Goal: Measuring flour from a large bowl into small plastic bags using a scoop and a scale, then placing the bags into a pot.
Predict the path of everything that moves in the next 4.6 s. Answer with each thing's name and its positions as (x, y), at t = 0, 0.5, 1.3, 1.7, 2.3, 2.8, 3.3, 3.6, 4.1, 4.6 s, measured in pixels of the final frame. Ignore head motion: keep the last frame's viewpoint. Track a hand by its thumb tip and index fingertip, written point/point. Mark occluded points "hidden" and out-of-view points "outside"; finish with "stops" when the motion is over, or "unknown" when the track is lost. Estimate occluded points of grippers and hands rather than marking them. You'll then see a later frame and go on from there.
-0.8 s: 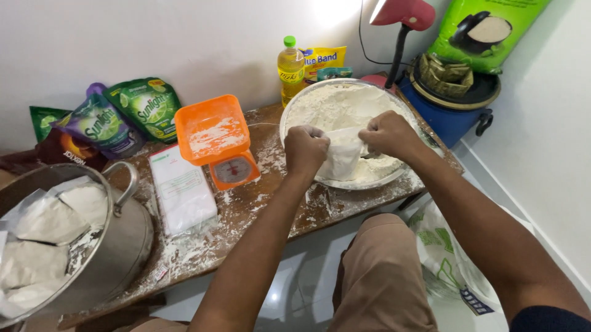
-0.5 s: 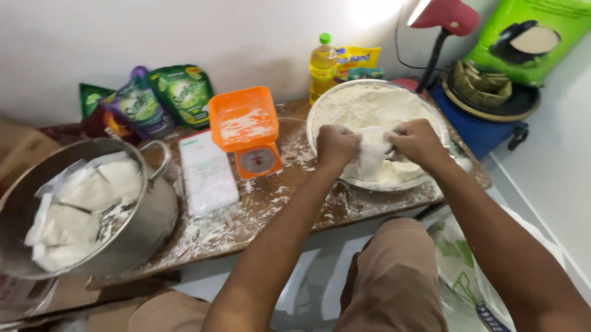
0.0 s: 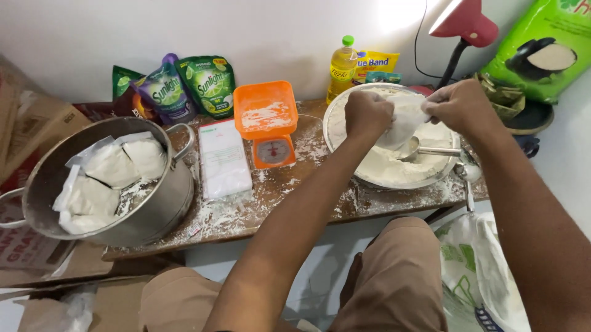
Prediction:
small clear plastic bag of flour: (403, 124) (361, 90) (254, 83) (255, 96) stops
left hand: (385, 109)/(390, 118) (338, 69)/(347, 76) (229, 72)/(227, 76) (232, 89)/(236, 92) (232, 93)/(236, 94) (234, 92)/(234, 95) (230, 95)/(234, 93) (230, 93)/(234, 91) (232, 90)/(233, 90) (235, 94)/(236, 93)
right hand: (422, 108)/(423, 108) (386, 66)/(398, 75) (275, 57)/(273, 60) (270, 73)/(270, 76) (265, 79)/(267, 84) (267, 78)/(267, 82) (267, 75)/(267, 81) (267, 76)/(266, 83) (267, 77)/(266, 81) (267, 77)/(267, 86)

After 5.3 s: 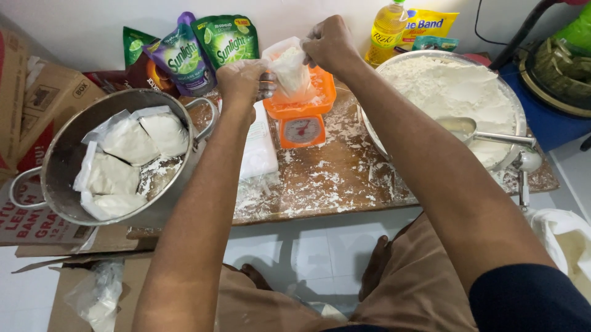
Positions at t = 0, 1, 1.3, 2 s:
left hand: (266, 65)/(267, 64) (263, 50)/(263, 67) (261, 55)/(261, 72) (255, 191)/(255, 197)
right hand: (303, 45)/(305, 58) (298, 27)/(310, 54) (300, 26)/(317, 53) (351, 170)/(348, 185)

